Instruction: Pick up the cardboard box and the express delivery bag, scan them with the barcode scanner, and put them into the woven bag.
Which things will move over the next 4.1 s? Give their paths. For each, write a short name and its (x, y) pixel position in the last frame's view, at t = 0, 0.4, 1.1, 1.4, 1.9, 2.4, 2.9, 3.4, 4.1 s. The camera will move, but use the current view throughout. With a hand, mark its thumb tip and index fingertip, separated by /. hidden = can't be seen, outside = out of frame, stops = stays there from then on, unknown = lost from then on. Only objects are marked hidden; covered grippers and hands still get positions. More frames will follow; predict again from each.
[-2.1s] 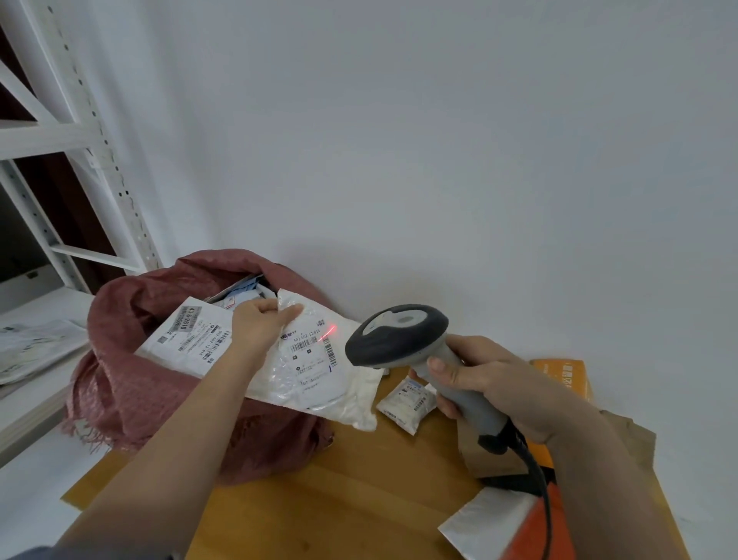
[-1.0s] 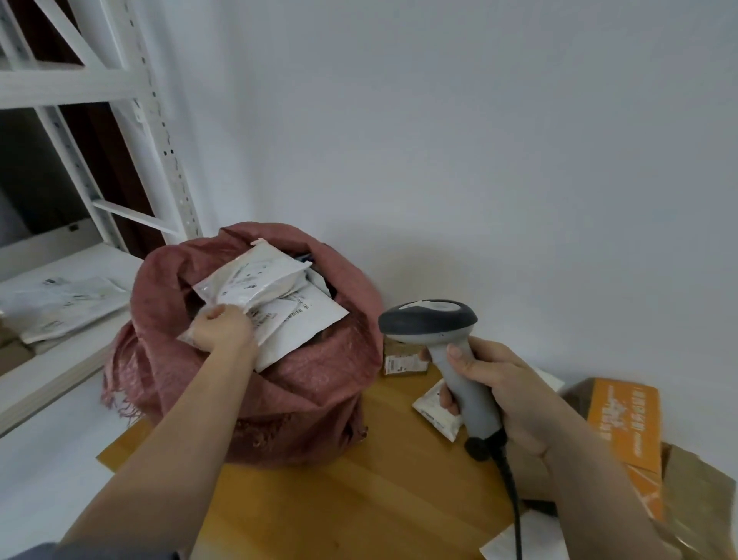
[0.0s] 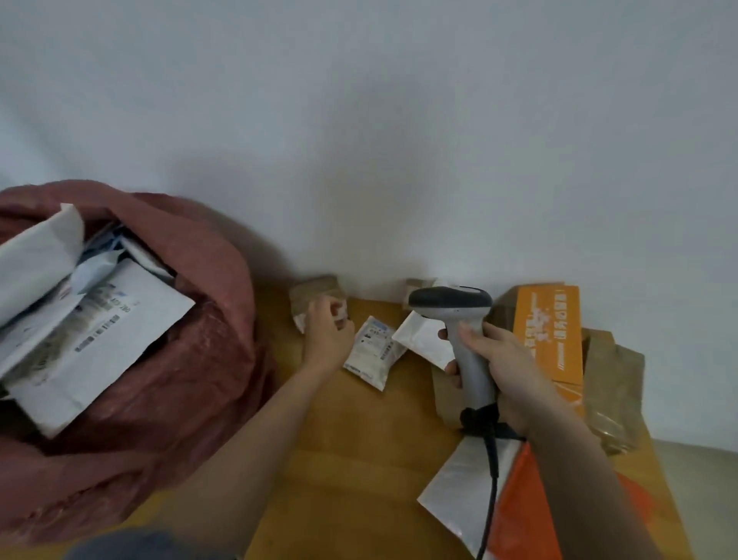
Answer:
gray barcode scanner: (466, 337) (466, 328) (469, 342) (448, 364) (414, 381) (317, 472) hidden outside (12, 440)
small white delivery pouch: (374, 352) (374, 350) (363, 346) (355, 316) (304, 248) (254, 224) (176, 227) (45, 250) outside
left hand: (343, 316)/(340, 302) (370, 351)/(337, 337) (363, 375)/(354, 370) (349, 350)/(344, 341) (297, 303)/(296, 290) (244, 276)/(242, 257) (168, 280)/(168, 265) (35, 306)/(49, 295) outside
right hand: (453, 318)/(443, 323) (454, 312)/(446, 316) (456, 324)/(447, 327) (436, 343)/(424, 342) (398, 358)/(366, 357) (271, 494)/(273, 407) unknown

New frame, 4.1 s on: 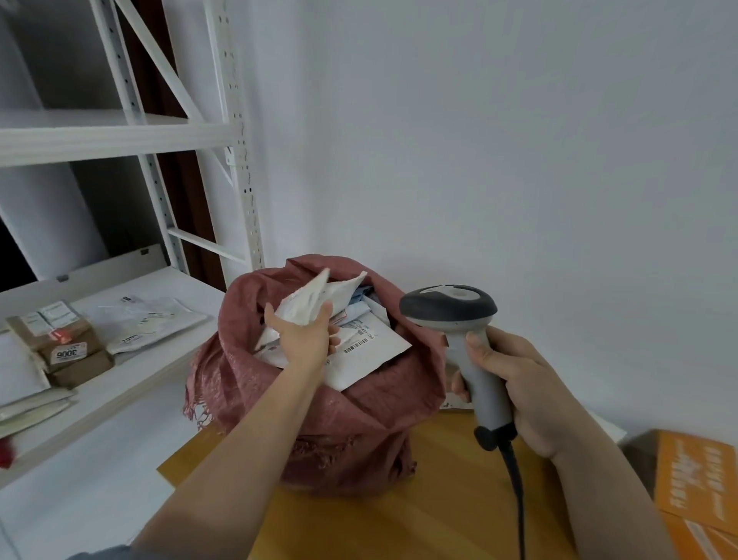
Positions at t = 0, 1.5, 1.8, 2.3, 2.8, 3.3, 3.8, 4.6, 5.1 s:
gray barcode scanner: (469, 350) (588, 402) (595, 416) (629, 413) (734, 471) outside (702, 464) (627, 484) (635, 503)
small white delivery pouch: (300, 305) hidden hidden hidden (285, 315) stops
small cardboard box with white label: (454, 400) (454, 400) (463, 399) (506, 413) (529, 406) (544, 403) (567, 445) (526, 434) (462, 442)
left hand: (325, 301)/(268, 308) (466, 392)/(457, 356) (458, 404)/(453, 373) (509, 415)/(497, 416) (520, 421)/(517, 411) (528, 392)/(494, 383) (548, 380)/(523, 380) (526, 459)/(515, 445) (477, 460)/(444, 444)
right hand: (460, 338)/(438, 339) (581, 392)/(572, 392) (588, 407)/(577, 405) (622, 400)/(608, 400) (723, 453)/(694, 450) outside/(714, 466) (660, 444)/(665, 426) (609, 449)/(608, 457) (608, 477)/(593, 483)

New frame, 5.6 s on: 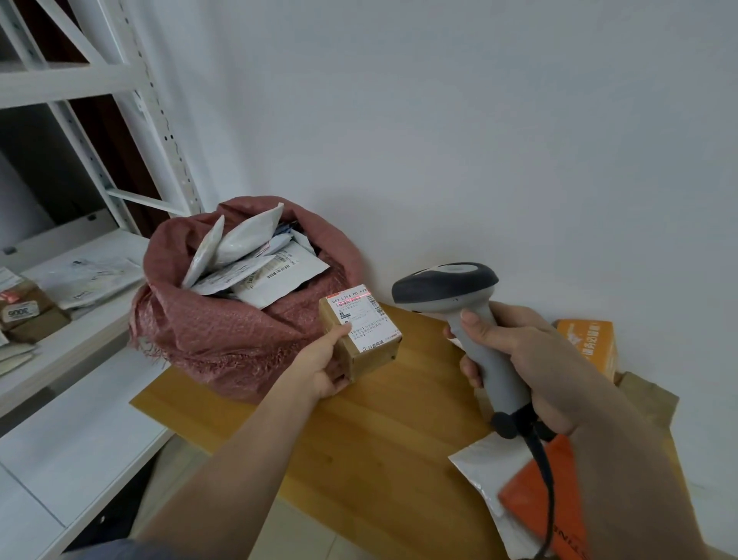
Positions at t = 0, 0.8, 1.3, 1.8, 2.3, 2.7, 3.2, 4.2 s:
gray barcode scanner: (475, 333) (525, 341) (460, 316) (415, 302) (397, 296) (408, 336) (397, 395) (378, 424)
small cardboard box with white label: (360, 331) (374, 334) (286, 274) (246, 256) (255, 276) (263, 272) (259, 280) (254, 287)
left hand: (360, 328)/(353, 338) (370, 327)/(365, 340) (281, 265)/(277, 279) (238, 261)/(214, 260) (249, 260)/(228, 253) (291, 272)/(267, 264) (284, 278)/(268, 261) (288, 281)/(275, 270)
right hand: (450, 313)/(442, 332) (503, 316)/(484, 337) (445, 295)/(424, 306) (396, 286)/(392, 298) (382, 283)/(378, 298) (396, 346)/(402, 323) (386, 405)/(405, 382) (382, 411)/(379, 414)

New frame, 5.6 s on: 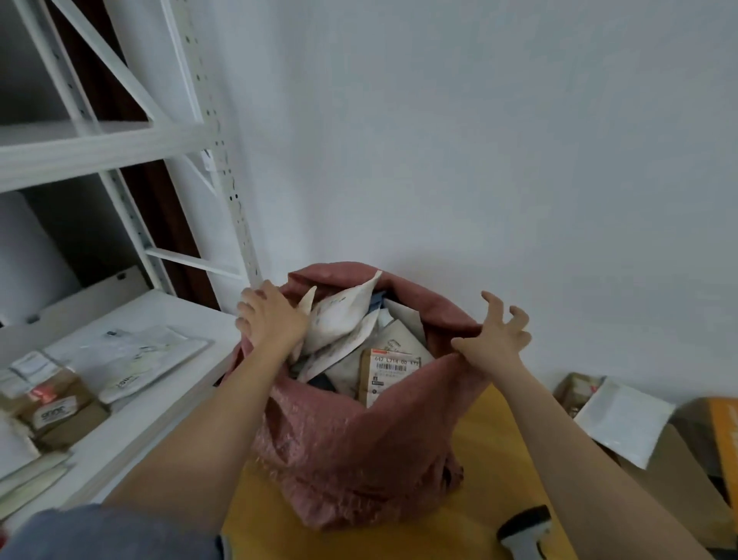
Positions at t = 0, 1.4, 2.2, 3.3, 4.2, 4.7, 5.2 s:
red woven bag: (363, 398) (377, 357) (373, 385) (378, 395) (377, 384) (377, 391) (353, 388)
left hand: (298, 308)/(266, 289) (265, 254)/(264, 243) (283, 279)/(283, 264) (317, 419)/(308, 369) (243, 406)/(242, 396) (282, 366)/(242, 346) (463, 414)/(470, 402)
right hand: (460, 344)/(482, 296) (492, 223)/(483, 220) (455, 273)/(451, 245) (423, 416)/(415, 399) (356, 463)/(330, 454) (437, 437)/(437, 392) (587, 501)/(603, 443)

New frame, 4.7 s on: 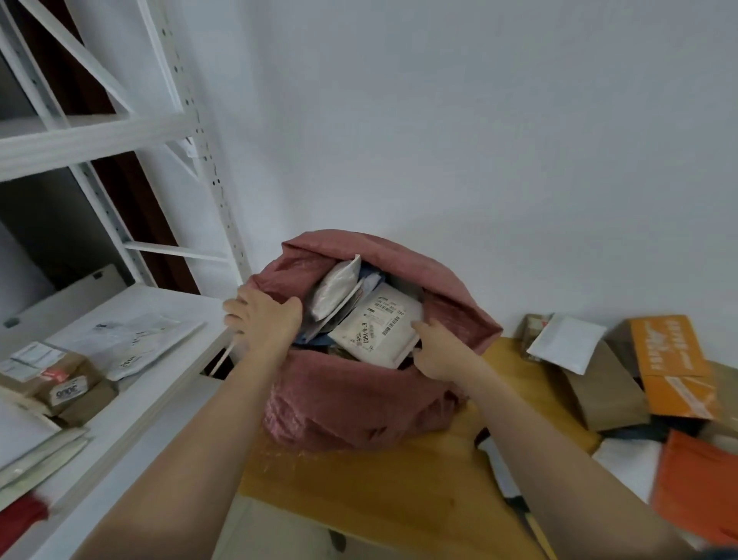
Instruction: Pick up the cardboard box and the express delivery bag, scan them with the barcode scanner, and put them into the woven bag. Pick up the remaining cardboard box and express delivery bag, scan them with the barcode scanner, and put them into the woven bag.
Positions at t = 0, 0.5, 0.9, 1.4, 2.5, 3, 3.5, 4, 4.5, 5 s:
gray barcode scanner: (496, 462) (496, 462) (496, 462) (496, 462) (496, 462) (496, 462) (496, 462) (496, 462) (500, 470) (581, 429)
red woven bag: (363, 343) (345, 343) stops
orange MISTINE delivery bag: (698, 485) (698, 485) (698, 485) (698, 485) outside (690, 409) (653, 383) (542, 361) (518, 380) (530, 370)
left hand: (288, 306)/(251, 296) (435, 323)/(439, 314) (528, 334)/(538, 333) (633, 431)/(630, 431) (664, 455)/(657, 458) (600, 418)/(602, 395) (596, 399)/(585, 398) (517, 378)/(521, 371) (486, 389)/(493, 386) (490, 375)/(491, 369)
right hand: (417, 349)/(414, 320) (527, 372)/(538, 334) (594, 389)/(594, 362) (731, 465)/(728, 467) outside outside/(722, 419) (681, 386)/(675, 399) (576, 451)/(574, 448) (494, 473)/(497, 463) (560, 443)/(569, 456)

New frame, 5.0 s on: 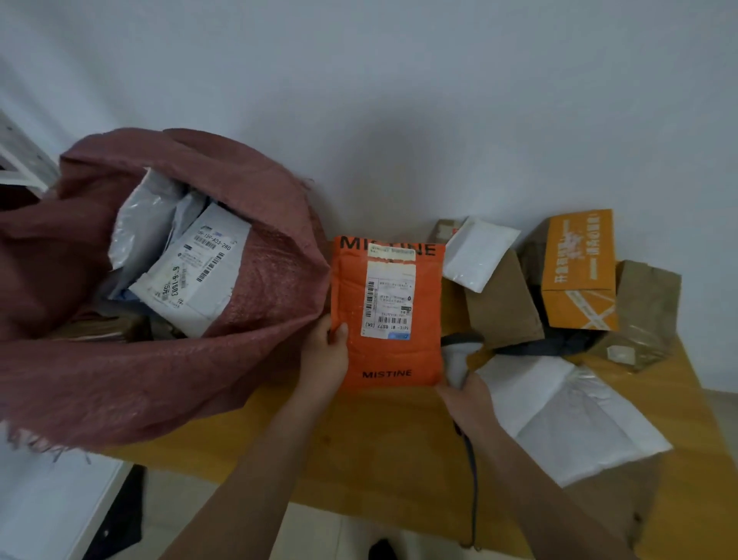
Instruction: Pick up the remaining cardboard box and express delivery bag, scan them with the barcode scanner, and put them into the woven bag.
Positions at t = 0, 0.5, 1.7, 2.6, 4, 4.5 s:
gray barcode scanner: (458, 364) outside hidden hidden outside outside
orange MISTINE delivery bag: (387, 312) (456, 306) (374, 331) (338, 336) (170, 320) hidden
left hand: (343, 320)/(350, 310) (393, 272)/(397, 280) (294, 241)/(304, 262) (239, 269)/(259, 278) (461, 303)/(460, 273) (523, 435)/(493, 376)
right hand: (433, 382)/(440, 394) (563, 354)/(561, 346) (638, 384)/(628, 365) (601, 372)/(615, 374) (628, 320)/(646, 326) (737, 371)/outside

